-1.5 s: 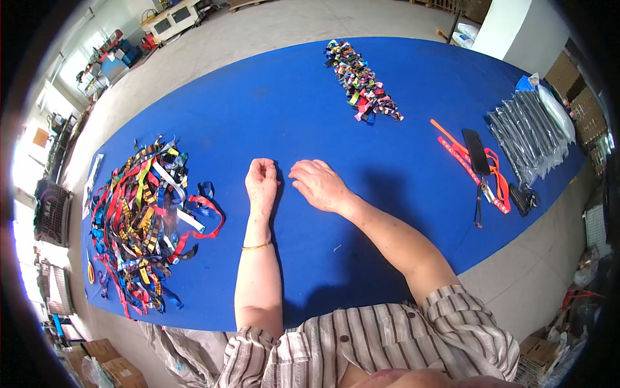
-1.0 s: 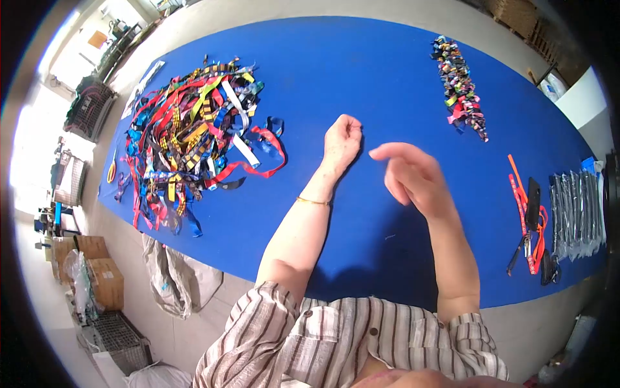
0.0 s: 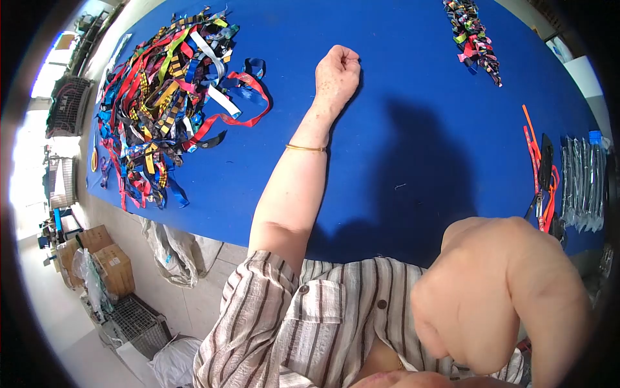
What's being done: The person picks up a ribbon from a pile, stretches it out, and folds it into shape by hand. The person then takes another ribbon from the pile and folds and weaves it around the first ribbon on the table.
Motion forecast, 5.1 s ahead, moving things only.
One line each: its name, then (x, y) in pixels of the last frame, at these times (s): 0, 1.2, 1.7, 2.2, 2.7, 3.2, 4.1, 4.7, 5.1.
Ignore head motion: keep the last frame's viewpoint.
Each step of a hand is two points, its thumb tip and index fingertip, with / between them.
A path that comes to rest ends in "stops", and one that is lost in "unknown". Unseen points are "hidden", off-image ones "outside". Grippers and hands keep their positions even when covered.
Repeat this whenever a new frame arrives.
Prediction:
white ribbon with colorful print: (220, 68) (220, 68) (220, 68) (220, 68) (220, 68) (220, 68) (208, 58) (316, 68) (423, 139)
left hand: (355, 61)/(354, 58) (352, 41)/(352, 42) outside/(232, 361) (137, 294)/(121, 250) (258, 360)/(245, 277) (245, 365)/(250, 366) (219, 65)/(211, 69) (349, 83)/(346, 79) (435, 153)/(419, 148)

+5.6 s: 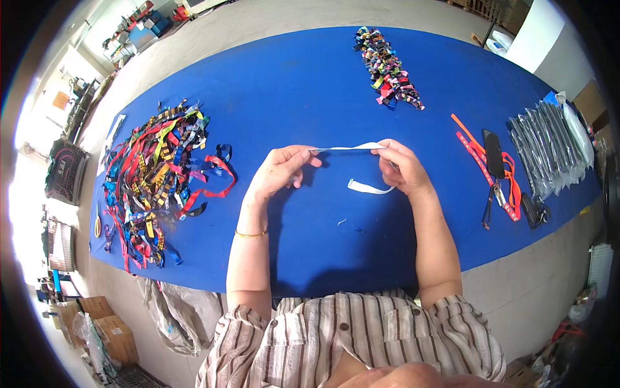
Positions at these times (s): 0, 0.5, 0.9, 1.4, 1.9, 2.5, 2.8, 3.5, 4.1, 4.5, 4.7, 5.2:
white ribbon with colorful print: (366, 146) (352, 154) (345, 159) (346, 161) (348, 161) (348, 161) (345, 159) (348, 161) (349, 161) (355, 160) (355, 160) (345, 161)
left hand: (309, 152)/(318, 153) (275, 158)/(275, 162) (261, 158)/(261, 158) (258, 162)/(258, 158) (257, 164)/(257, 162) (258, 164)/(257, 162) (258, 165)/(257, 162) (257, 167)/(254, 164) (262, 165)/(256, 163) (281, 163)/(258, 163) stops
right hand: (381, 149)/(375, 153) (404, 145)/(406, 154) (415, 156)/(418, 152) (427, 155)/(425, 144) (434, 149)/(438, 148) (432, 162)/(432, 160) (434, 154)/(434, 153) (432, 156)/(439, 151) (428, 155)/(434, 153) (413, 155)/(433, 152) (413, 154)/(431, 152) (410, 151)/(422, 148)

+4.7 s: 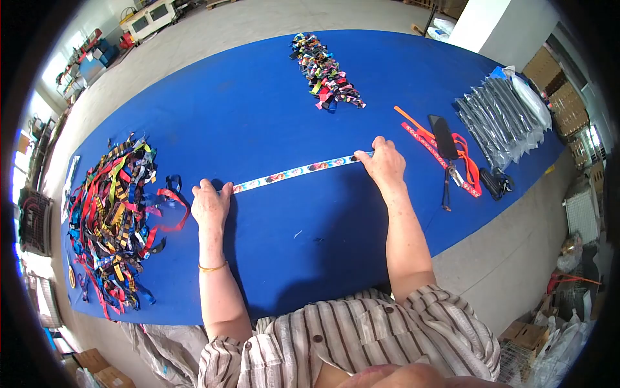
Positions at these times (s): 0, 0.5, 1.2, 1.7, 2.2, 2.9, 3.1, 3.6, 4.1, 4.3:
white ribbon with colorful print: (301, 170) (291, 173) (281, 177) (270, 180) (281, 173) (286, 183) (285, 184) (287, 183) (270, 183) (268, 185)
left hand: (230, 186)/(208, 189) (229, 186)/(209, 188) (213, 180)/(210, 184) (254, 176)/(257, 170) (272, 171)/(273, 170) (278, 180)/(280, 178) (278, 181)/(280, 180) (283, 183)/(282, 183) (262, 173)/(265, 175) (252, 172)/(254, 172)
right hand: (359, 153)/(377, 148) (355, 151)/(367, 145) (265, 180)/(266, 176) (260, 172)/(260, 173) (281, 166)/(271, 166) (281, 175)/(283, 170) (281, 176)/(281, 171) (282, 176)/(282, 173) (275, 187)/(275, 181) (274, 199)/(272, 186)

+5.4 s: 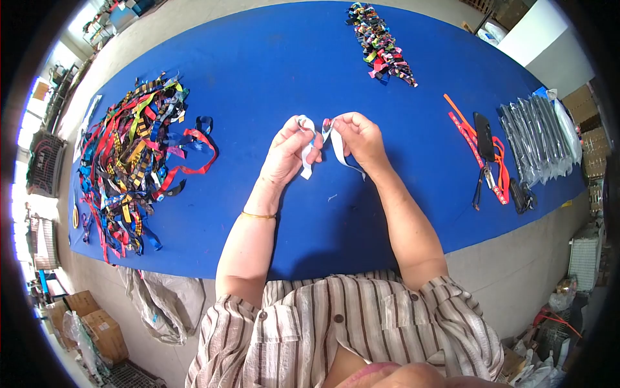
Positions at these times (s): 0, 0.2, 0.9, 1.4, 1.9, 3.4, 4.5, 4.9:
left hand: (309, 130)/(311, 127) (317, 135)/(320, 134) (321, 138)/(323, 138) (316, 133)/(320, 133) (318, 134)/(321, 130) (310, 126)/(311, 123) stops
right hand: (336, 124)/(334, 125) (336, 122)/(333, 120) (331, 128)/(327, 123) (326, 133)/(322, 125) (333, 123)/(329, 120) stops

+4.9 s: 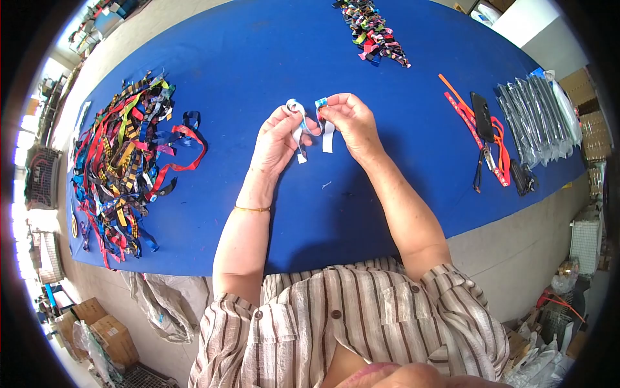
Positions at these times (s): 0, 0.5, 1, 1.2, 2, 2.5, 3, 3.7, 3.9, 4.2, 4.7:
white ribbon with colorful print: (308, 123) (306, 122) (309, 125) (308, 127) (313, 130) (305, 126) (312, 128) (318, 124) (320, 122) (318, 120) (323, 128)
left hand: (296, 111)/(299, 113) (299, 113)/(296, 116) (308, 125)/(309, 118) (312, 125)/(313, 119) (315, 124)/(310, 125) (299, 115)/(295, 118) (313, 129)/(303, 126) (317, 131)/(304, 130) (317, 126)/(306, 129) (315, 126)/(308, 130) (317, 129)/(316, 135)
right hand: (324, 109)/(327, 102) (315, 115)/(314, 111) (316, 119)/(319, 107) (317, 121)/(319, 108) (322, 112)/(319, 113) (312, 130)/(313, 121) (320, 134)/(319, 119) (325, 136)/(323, 117) (324, 133)/(323, 118) (320, 125)/(318, 118) (323, 116)/(320, 125)

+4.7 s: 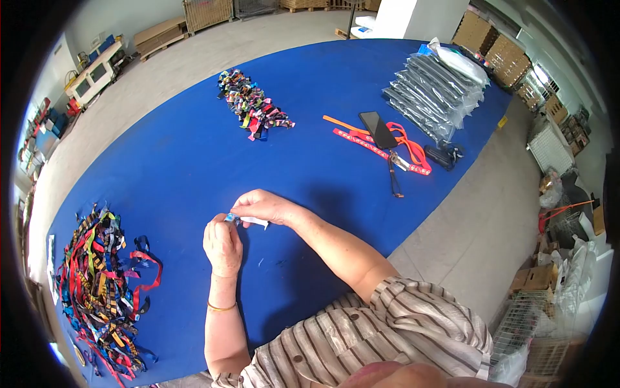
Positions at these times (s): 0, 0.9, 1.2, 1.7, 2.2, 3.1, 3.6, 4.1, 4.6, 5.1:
white ribbon with colorful print: (233, 219) (233, 214) (229, 211) (225, 210) (224, 211) stops
left hand: (230, 223)/(229, 228) (231, 219)/(227, 222) (228, 220)/(227, 217) (225, 221)/(230, 213) (214, 214)/(211, 204) (219, 216)/(220, 211) (224, 217)/(225, 212) (222, 217)/(224, 210) (214, 216)/(219, 209) (215, 215)/(217, 212)
right hand: (230, 210)/(232, 217) (232, 201)/(235, 202) (232, 202)/(235, 200) (233, 203)/(234, 200) (230, 202)/(231, 200) (229, 209)/(225, 207) (230, 204)/(231, 203) (232, 204)/(223, 201) (233, 202)/(224, 202) (231, 205)/(222, 207)

